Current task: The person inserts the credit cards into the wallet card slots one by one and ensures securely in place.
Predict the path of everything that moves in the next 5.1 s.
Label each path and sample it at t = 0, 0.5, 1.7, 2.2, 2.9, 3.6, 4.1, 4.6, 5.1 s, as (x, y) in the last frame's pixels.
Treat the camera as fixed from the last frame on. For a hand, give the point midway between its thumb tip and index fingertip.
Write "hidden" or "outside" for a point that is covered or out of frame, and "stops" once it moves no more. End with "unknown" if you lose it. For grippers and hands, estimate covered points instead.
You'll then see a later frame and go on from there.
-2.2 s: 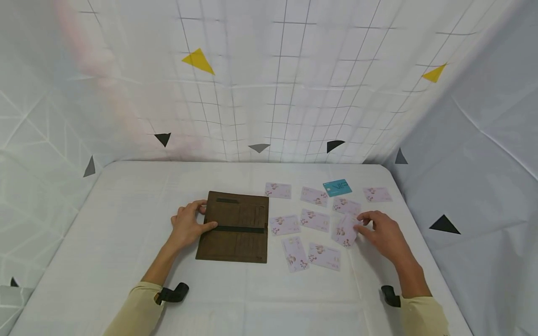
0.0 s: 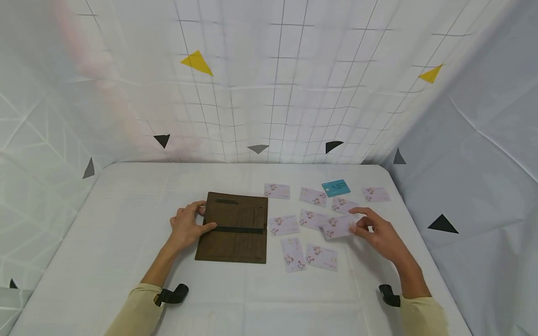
pink floral card: (338, 226) (328, 222) (306, 215) (296, 215) (286, 216) (274, 214) (265, 215) (258, 216) (254, 217)
right hand: (355, 220) (346, 216) (321, 212) (311, 211) (301, 211) (289, 211) (280, 212) (272, 213) (269, 213)

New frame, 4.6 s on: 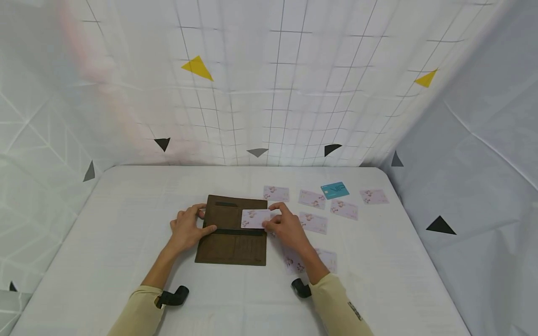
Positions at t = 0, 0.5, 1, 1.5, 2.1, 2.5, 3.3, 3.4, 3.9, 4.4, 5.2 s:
pink floral card: (257, 218) (254, 219) (252, 219) (251, 219) (251, 219) (250, 219) (248, 218) (247, 218) stops
right hand: (271, 215) (269, 216) (266, 216) (264, 216) (266, 217) (265, 219) (260, 218) (259, 218) (255, 218) stops

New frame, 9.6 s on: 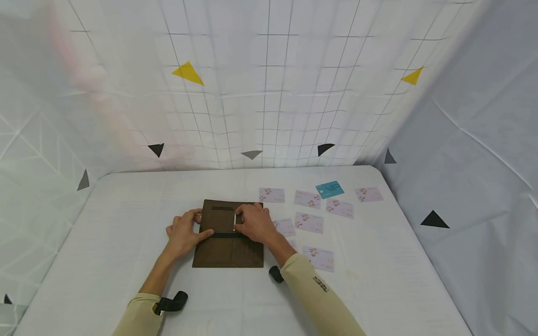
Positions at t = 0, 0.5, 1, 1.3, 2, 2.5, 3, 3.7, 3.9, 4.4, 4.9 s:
right hand: (240, 220) (242, 219) (264, 215) (289, 215) (324, 219) (324, 225) stops

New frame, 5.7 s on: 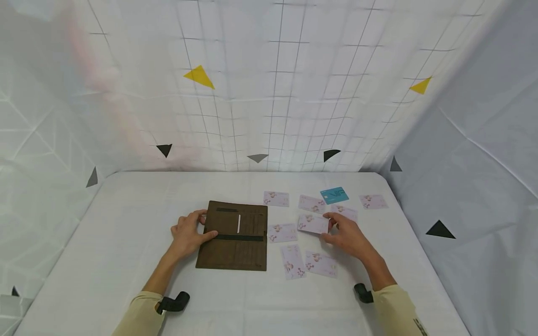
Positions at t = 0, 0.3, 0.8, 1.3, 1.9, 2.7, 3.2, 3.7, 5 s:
pink floral card: (313, 223) (312, 220) (302, 219) (290, 221) (274, 221) (261, 223) (257, 224) stops
right hand: (328, 227) (327, 224) (317, 221) (305, 222) (288, 223) (275, 224) (271, 224) stops

